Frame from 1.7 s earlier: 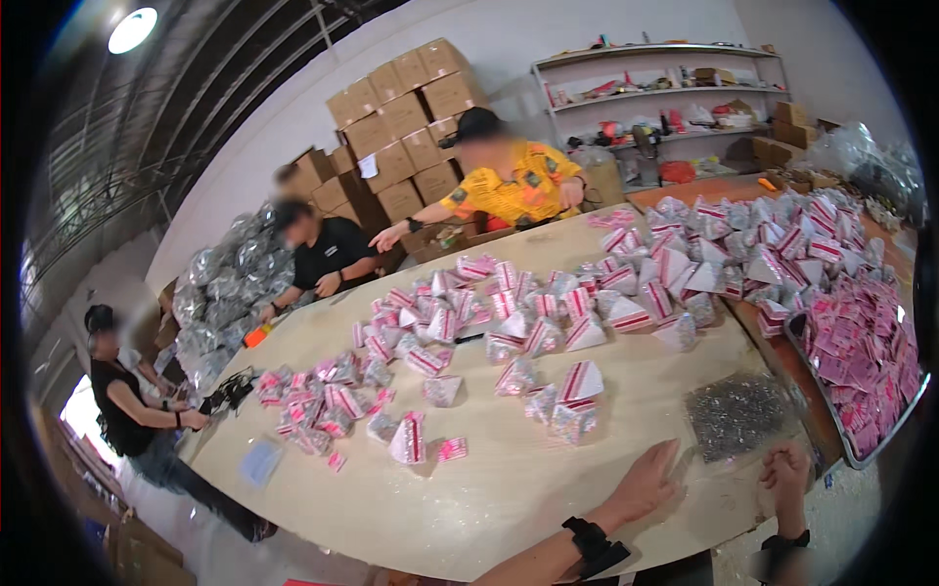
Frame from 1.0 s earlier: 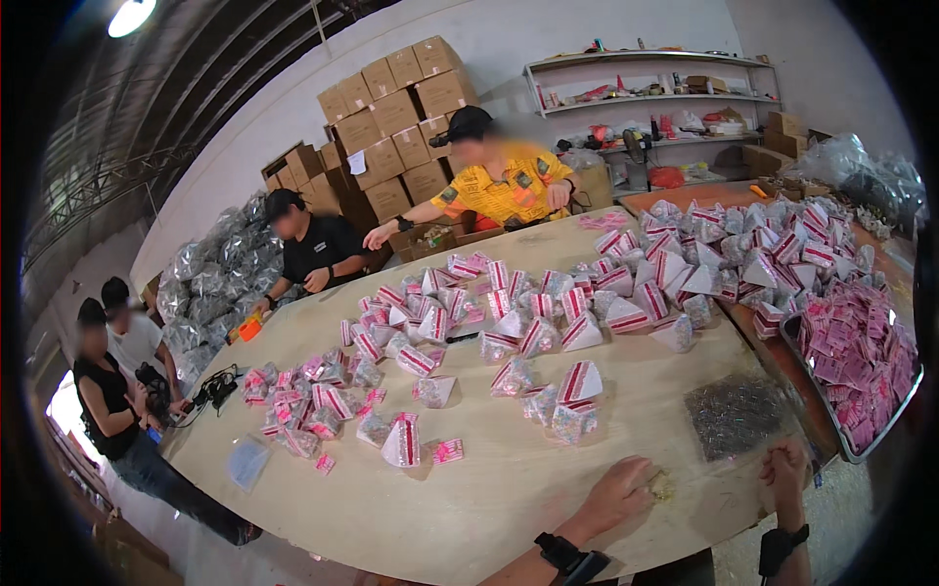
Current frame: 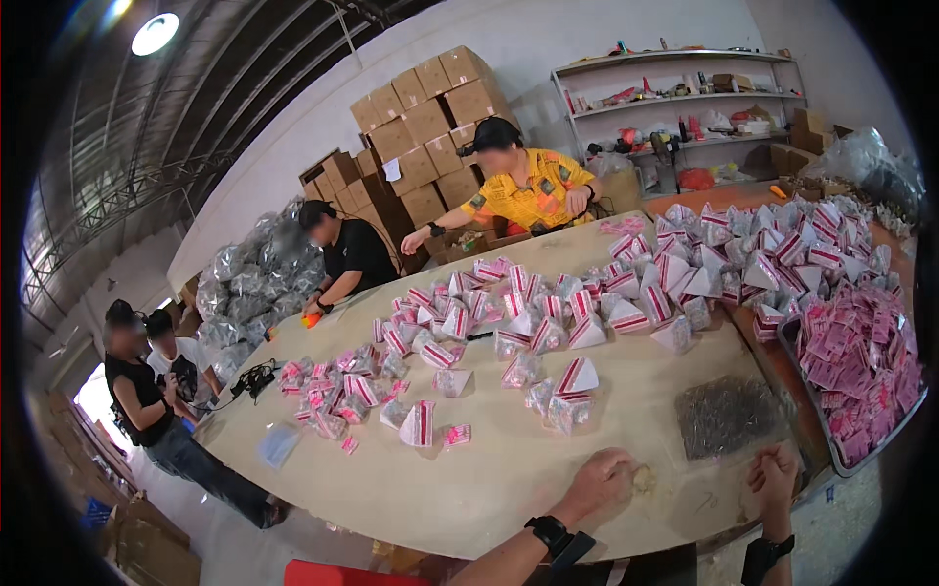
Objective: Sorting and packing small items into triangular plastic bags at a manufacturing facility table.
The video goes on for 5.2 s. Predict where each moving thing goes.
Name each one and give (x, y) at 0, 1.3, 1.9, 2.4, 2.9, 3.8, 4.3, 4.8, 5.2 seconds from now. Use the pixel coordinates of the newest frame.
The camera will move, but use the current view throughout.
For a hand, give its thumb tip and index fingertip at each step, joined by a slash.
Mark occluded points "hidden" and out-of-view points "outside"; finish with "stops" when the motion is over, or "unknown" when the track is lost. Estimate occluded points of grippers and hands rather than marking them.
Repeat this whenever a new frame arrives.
left hand: (623, 473)/(628, 457) (630, 475)/(634, 466) (619, 468)/(626, 461) (591, 448)/(599, 441) unknown
right hand: (766, 455)/(760, 457) (774, 454)/(768, 454) (770, 455)/(763, 455) (770, 456)/(763, 457) (771, 456)/(764, 455) (766, 460)/(759, 462) (760, 429)/(754, 430) (700, 438)/(701, 430) (701, 430)/(705, 426)

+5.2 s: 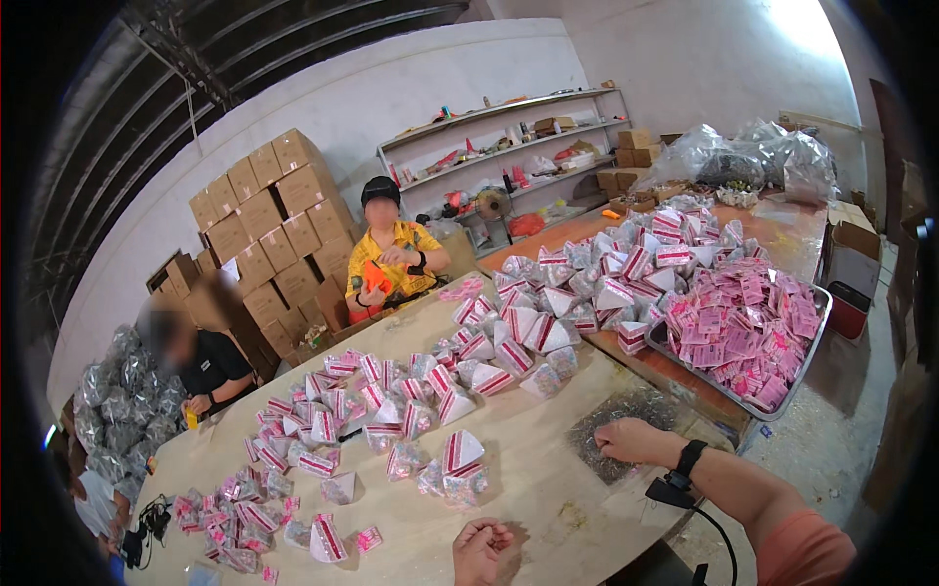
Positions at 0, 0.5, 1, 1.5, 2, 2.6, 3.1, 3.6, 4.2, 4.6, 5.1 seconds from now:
triangular plastic bag of colorful beads with red stripe: (465, 488) (465, 488) (465, 488) (465, 488) (465, 488) (465, 488) (465, 488) (465, 488) (465, 482) (452, 500) (429, 528)
left hand: (494, 530)/(498, 525) (489, 531)/(496, 524) (506, 530)/(512, 524) (491, 532)/(495, 528) (488, 530)/(492, 529) (506, 539)/(496, 532) (486, 531)/(488, 524) (458, 508)/(456, 503) (475, 497)/(437, 476) (430, 512)/(442, 502) (398, 545)/(424, 528)
right hand: (605, 452)/(608, 447) (607, 453)/(609, 445) (617, 434)/(622, 433) (616, 432)/(615, 434) (610, 424)/(612, 428) (610, 427)/(607, 429) (583, 456)/(584, 458) (549, 522)/(548, 521) (549, 522)/(551, 523) (549, 521)/(551, 521) (530, 532)/(532, 532)

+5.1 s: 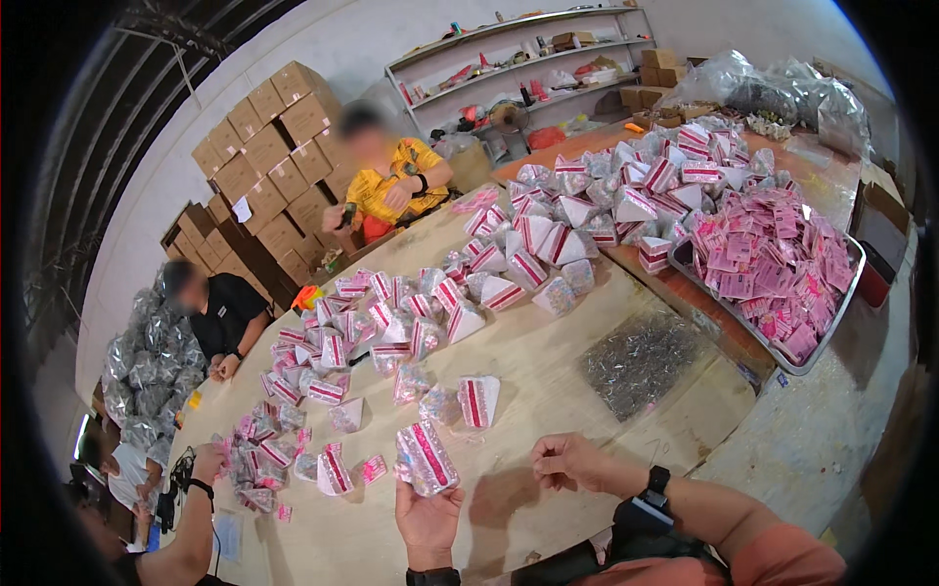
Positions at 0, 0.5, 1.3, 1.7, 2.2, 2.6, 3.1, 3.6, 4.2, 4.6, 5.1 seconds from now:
triangular plastic bag of colorful beads with red stripe: (427, 459) (456, 475) (484, 465) (508, 460) stops
left hand: (398, 476)/(426, 458) (468, 504)/(422, 469) (493, 484)/(457, 458) (439, 483)/(419, 467) (392, 490)/(371, 472) (443, 493)/(429, 477) (462, 500)/(454, 490) (465, 497)/(461, 490) (450, 498)/(449, 488) (452, 497)/(448, 490) (444, 494)/(444, 492)
right hand: (535, 464)/(537, 466) (544, 453)/(547, 455) (548, 459)/(551, 458) (548, 461)/(550, 460) (544, 466)/(547, 467) (543, 466)/(546, 467) (541, 466)/(545, 469) (544, 460)/(547, 463) (757, 300)/(754, 299) (712, 264)/(712, 264) (701, 238)/(703, 240)

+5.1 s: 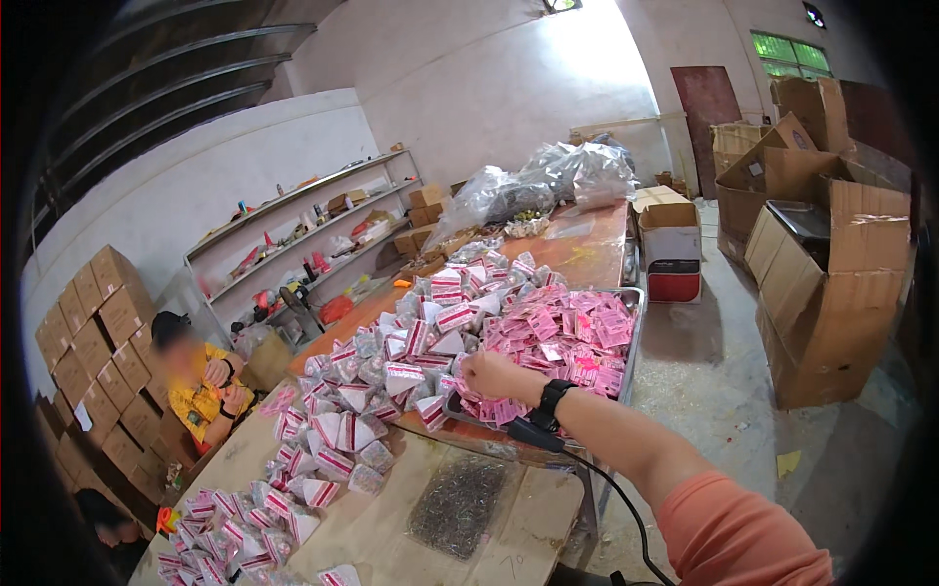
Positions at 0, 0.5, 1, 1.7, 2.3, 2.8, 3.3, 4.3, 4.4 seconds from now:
small flat pink packet: (467, 390) (466, 393) (460, 516) outside outside outside outside outside outside
right hand: (467, 379)/(471, 379) (469, 391)/(468, 394) outside outside outside outside outside outside outside

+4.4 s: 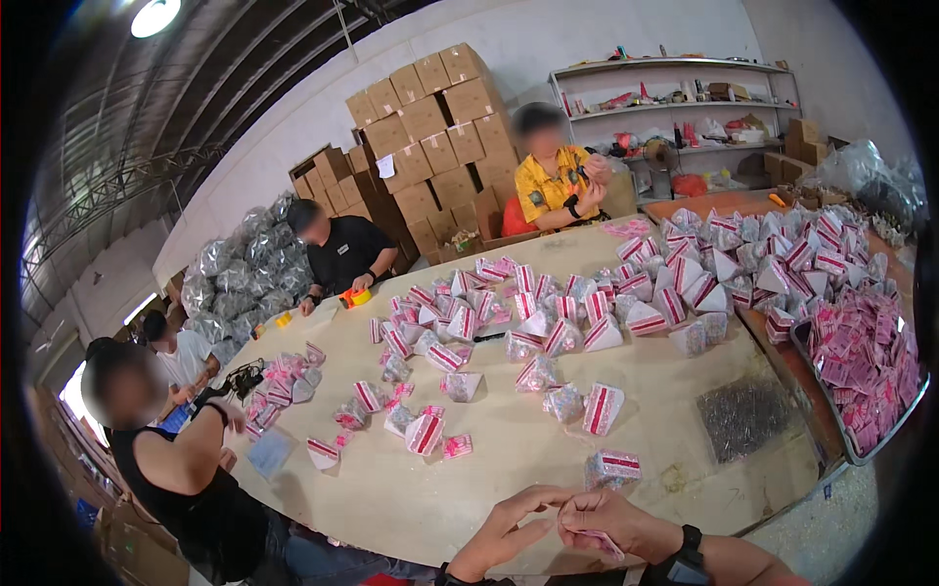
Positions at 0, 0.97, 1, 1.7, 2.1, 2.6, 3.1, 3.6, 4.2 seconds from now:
triangular plastic bag of colorful beads with red stripe: (613, 470) (613, 470) (613, 470) (613, 470) (618, 470) (592, 464) (559, 472) stops
small flat pink packet: (602, 542) (567, 537) (580, 553) hidden hidden hidden hidden hidden hidden
left hand: (548, 526)/(566, 495) (551, 520)/(546, 518) (552, 519)/(548, 518) (563, 511)/(565, 513) (603, 489)/(600, 448) (565, 485)/(574, 466) (571, 496)/(535, 470) stops
right hand: (563, 515)/(565, 529) (560, 516)/(556, 518) (561, 518)/(557, 519) (596, 520)/(595, 510) (653, 492)/(648, 496) (620, 494)/(614, 490) (601, 499)/(598, 494) stops

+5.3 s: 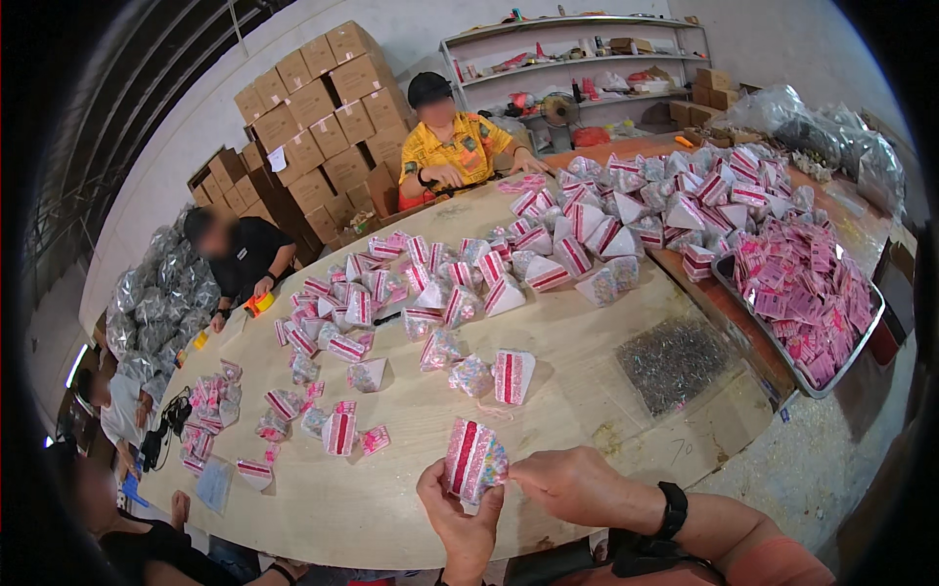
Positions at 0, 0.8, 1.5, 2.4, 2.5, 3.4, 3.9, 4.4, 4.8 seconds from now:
triangular plastic bag of colorful beads with red stripe: (474, 461) (485, 460) (484, 458) (475, 459) (468, 464) (381, 536) (441, 502) (469, 485) (467, 493)
left hand: (501, 486)/(444, 462) (507, 486)/(459, 461) (505, 486)/(460, 463) (494, 488)/(450, 465) (494, 488)/(448, 466) (419, 541)/(367, 534) (473, 518)/(419, 498) (493, 507)/(449, 485) (489, 515)/(443, 493)
right hand: (528, 482)/(515, 476) (534, 478)/(519, 475) (528, 478)/(526, 478) (519, 480)/(511, 477) (516, 482)/(506, 479) (439, 523)/(438, 524) (497, 507)/(499, 514) (516, 498)/(508, 494) (507, 508)/(512, 508)

